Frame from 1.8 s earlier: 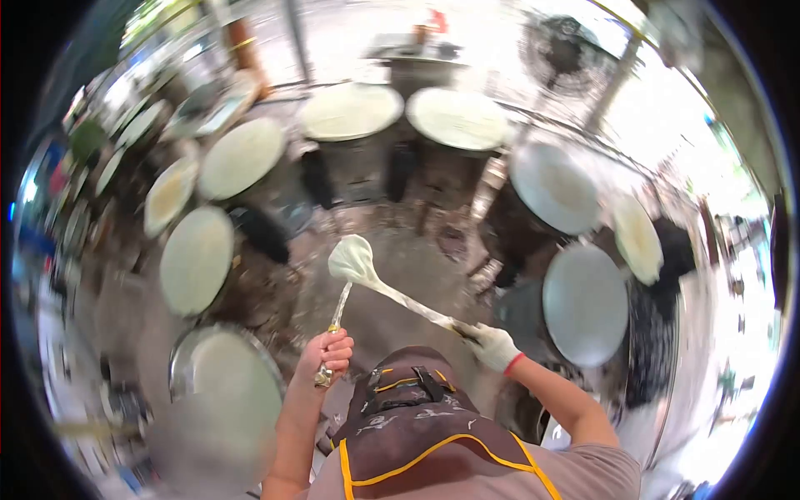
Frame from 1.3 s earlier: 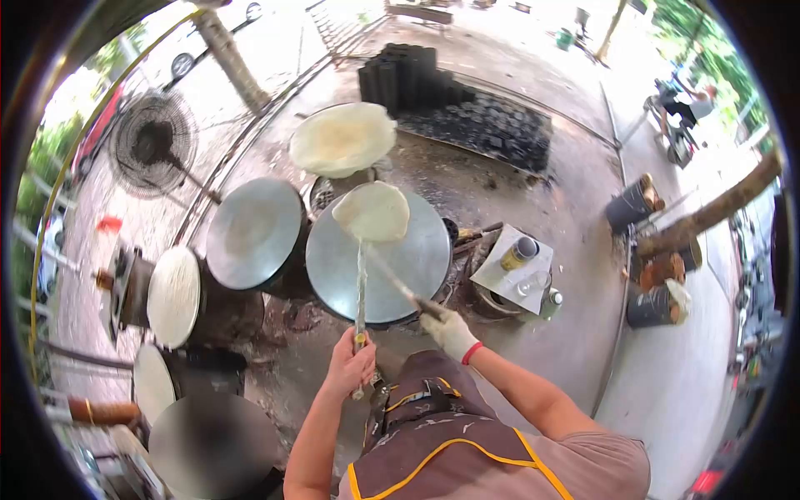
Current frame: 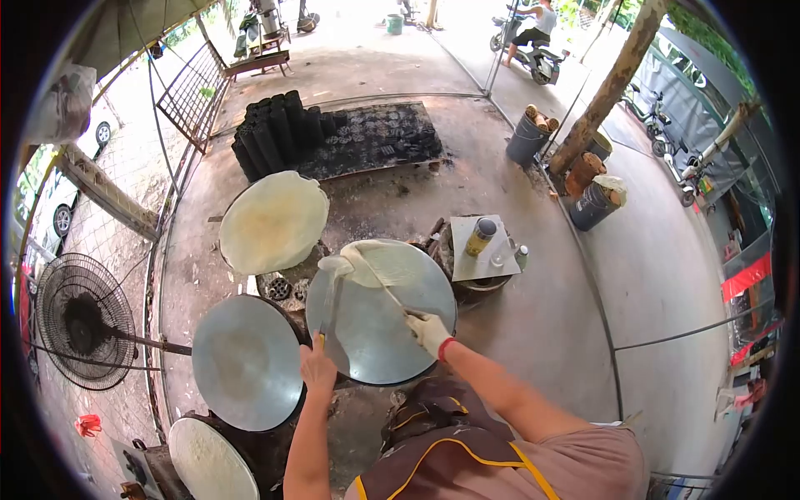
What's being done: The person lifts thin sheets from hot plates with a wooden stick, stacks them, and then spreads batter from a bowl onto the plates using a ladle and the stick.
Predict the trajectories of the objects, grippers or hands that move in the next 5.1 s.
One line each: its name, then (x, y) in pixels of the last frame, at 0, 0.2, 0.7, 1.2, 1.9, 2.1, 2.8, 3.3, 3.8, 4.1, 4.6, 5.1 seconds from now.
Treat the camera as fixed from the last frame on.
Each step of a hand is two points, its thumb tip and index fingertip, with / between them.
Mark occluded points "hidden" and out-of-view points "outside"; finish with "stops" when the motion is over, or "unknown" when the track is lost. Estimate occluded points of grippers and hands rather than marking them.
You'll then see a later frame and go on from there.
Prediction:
long-handled metal ladle: (330, 306) (323, 319) (304, 349) (305, 381) (377, 398) (393, 406) (400, 414) (339, 483) outside outside (449, 468) (456, 444)
flat wooden spreading stick: (400, 304) (396, 306) (392, 312) (409, 282) (418, 283) (401, 322) (427, 336) (393, 401) (413, 389) (432, 374) (472, 363) (475, 321)
left hand: (321, 355)/(316, 334) (308, 371)/(306, 343) (322, 405)/(310, 393) (343, 415)/(337, 409) (416, 430)/(401, 426) (436, 442)/(418, 440) (435, 452)/(418, 447) outside outside outside (477, 484)/(477, 478) (485, 468)/(482, 461)
right hand: (413, 319)/(410, 316) (403, 324)/(402, 317) (412, 321)/(408, 320) (410, 295)/(406, 294) (427, 283)/(425, 288) (415, 317)/(414, 322) (447, 331)/(447, 335) (397, 408)/(393, 405) (408, 405)/(405, 405) (430, 388)/(427, 391) (484, 369)/(482, 366) (489, 330)/(486, 325)

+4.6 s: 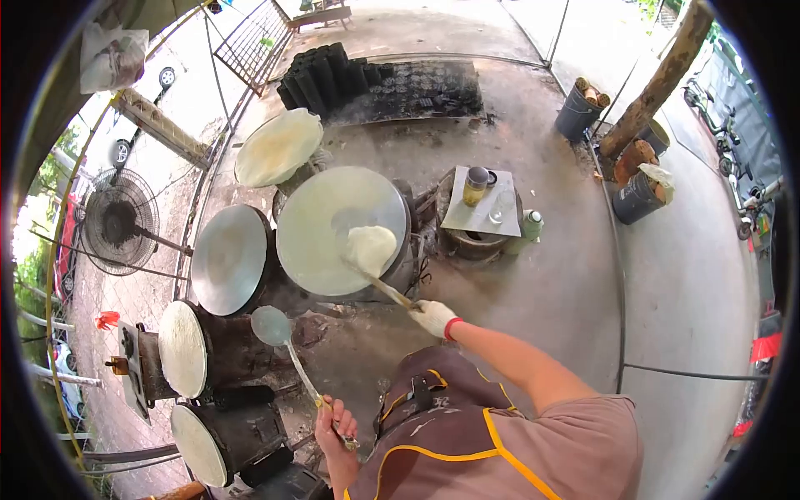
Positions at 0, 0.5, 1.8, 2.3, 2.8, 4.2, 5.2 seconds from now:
long-handled metal ladle: (301, 372) (312, 349) (337, 335) (337, 291) (303, 290) (195, 250) (179, 290)
flat wooden spreading stick: (400, 297) (416, 255) (386, 225) (388, 285) (374, 277) (235, 257) (228, 248)
left hand: (322, 406)/(327, 401) (330, 390)/(335, 384) (344, 365)/(346, 367) (361, 310)/(358, 312) (311, 316)/(315, 315) (193, 278)/(190, 271) (175, 325)/(172, 309)
right hand: (409, 307)/(413, 305) (427, 268)/(430, 264) (389, 230)/(388, 231) (396, 291)/(395, 290) (382, 279)/(379, 273) (226, 257)/(235, 253) (223, 255)/(228, 253)

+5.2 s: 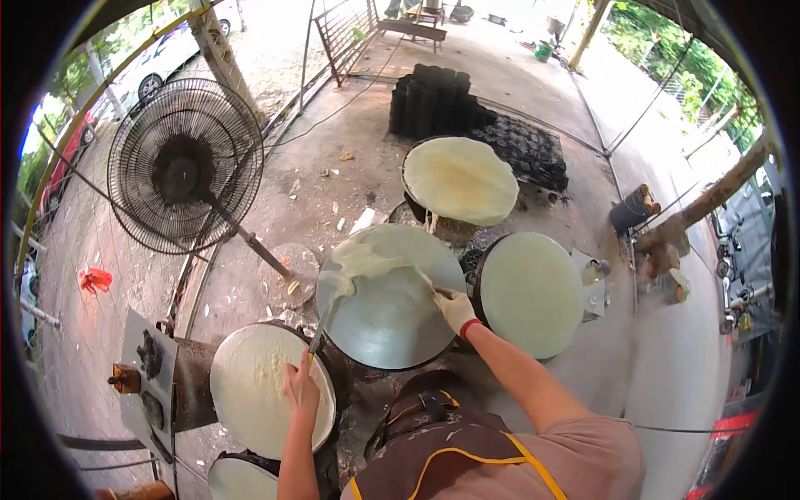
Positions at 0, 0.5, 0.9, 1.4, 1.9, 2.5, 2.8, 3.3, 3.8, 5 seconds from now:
long-handled metal ladle: (321, 325) (319, 349) (307, 390) (333, 441) (354, 443) (351, 460) (329, 488) outside (346, 497) (406, 459)
flat wooden spreading stick: (436, 290) (398, 296) (414, 315) (448, 288) (428, 262) (450, 336) (393, 414) (399, 386) (422, 400) (463, 288)
left hand: (304, 377)/(304, 352) (331, 400)/(318, 383) (349, 417)/(340, 408) (374, 454)/(364, 448) (396, 457)/(386, 451) (387, 481)/(379, 472) outside outside outside (426, 483)/(428, 477)
right hand: (430, 298)/(427, 294) (411, 305)/(410, 308) (429, 315)/(429, 320) (448, 292)/(460, 294) (431, 262)/(429, 267) (466, 339)/(458, 339) (384, 410)/(379, 410) (394, 396)/(395, 394) (424, 401)/(421, 403) (469, 298)/(466, 284)

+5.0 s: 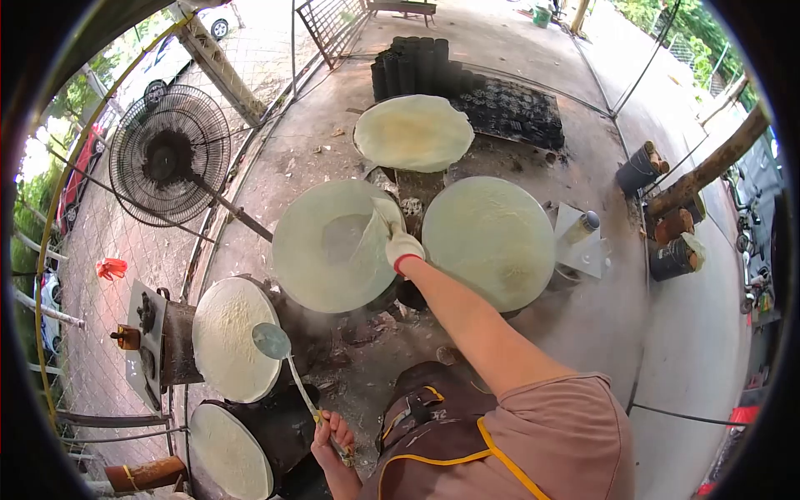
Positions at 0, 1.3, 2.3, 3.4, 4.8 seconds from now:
long-handled metal ladle: (302, 390) (332, 357) (312, 331) outside outside
flat wooden spreading stick: (390, 230) (380, 238) (410, 282) (211, 419) (240, 419)
left hand: (320, 422)/(325, 416) (349, 394)/(349, 389) (336, 366)/(340, 368) outside outside
right hand: (394, 239)/(396, 226) (384, 241)/(385, 238) (409, 288)/(404, 284) (218, 431)/(227, 419) (245, 431)/(241, 417)

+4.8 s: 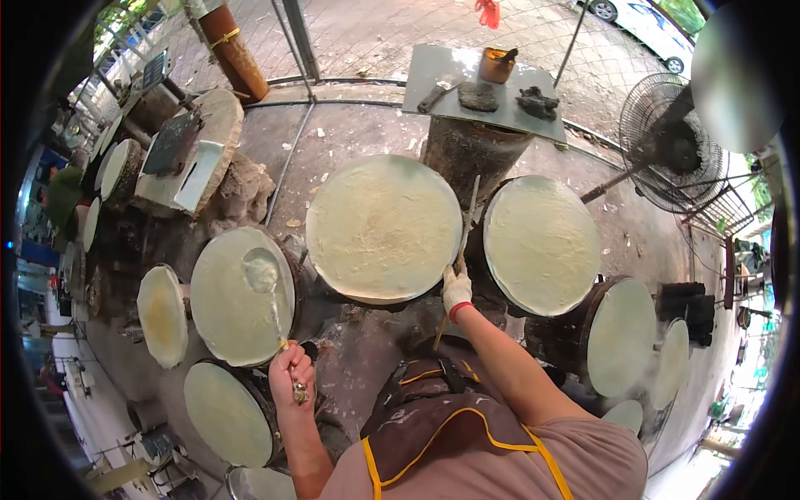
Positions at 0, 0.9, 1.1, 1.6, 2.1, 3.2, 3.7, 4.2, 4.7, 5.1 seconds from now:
long-handled metal ladle: (278, 322) (293, 298) (286, 302) (303, 298) (412, 260) (528, 325) (589, 342) (603, 343) (616, 365) (504, 431)
flat wooden spreading stick: (460, 256) (457, 234) (463, 190) (528, 233) (600, 285) (618, 308) (735, 370) (663, 371) (660, 349) (551, 390)
thin round pale sheet: (382, 229) (384, 228) (380, 210) (452, 224) (544, 247) (577, 271) (718, 359) (676, 368) stops
thin round pale sheet: (541, 245) (541, 245) (541, 245) (541, 245) hidden (558, 270) (721, 367) (675, 369) hidden hidden
left hand: (289, 346)/(292, 344) (297, 326)/(303, 323) (291, 330)/(296, 327) (305, 317)/(306, 327) (402, 289)/(407, 288) (520, 353)/(521, 352) (579, 363)/(577, 369) (590, 364)/(588, 377) (605, 388)/(606, 392) (500, 454)/(507, 453)
right hand: (448, 265)/(459, 253) (444, 242)/(445, 248) (443, 193)/(445, 203) (512, 236)/(509, 237) (593, 288)/(599, 293) (609, 305)/(606, 303) (733, 367)/(734, 362) (663, 379)/(662, 376) (652, 363)/(660, 352) (556, 410)/(552, 389)

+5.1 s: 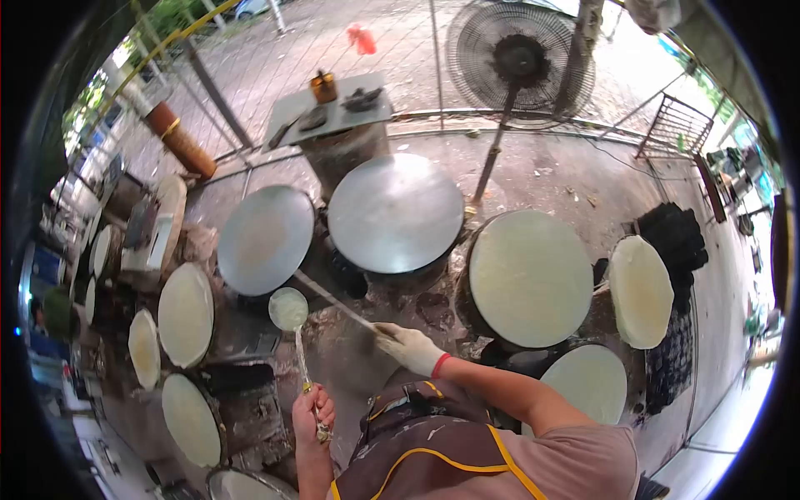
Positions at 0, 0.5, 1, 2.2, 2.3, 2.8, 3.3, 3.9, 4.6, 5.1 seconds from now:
long-handled metal ladle: (302, 359) (259, 420) (247, 429) outside outside outside outside (215, 447) (391, 201) (395, 184)
flat wooden spreading stick: (366, 324) (279, 449) (278, 448) (234, 490) (248, 497) outside outside (272, 416) (445, 250) (428, 240)
left hand: (310, 388)/(317, 387) (264, 439)/(274, 443) (250, 443)/(260, 456) outside outside outside outside (225, 462)/(225, 466) (380, 246)/(379, 240) (375, 209)/(375, 204)
right hand: (379, 346)/(376, 326) (283, 424)/(286, 420) (371, 283)/(372, 277) (239, 493)/(239, 487) (246, 492)/(247, 486) outside outside (289, 421)/(279, 412) (441, 257)/(445, 250) (423, 244)/(428, 243)

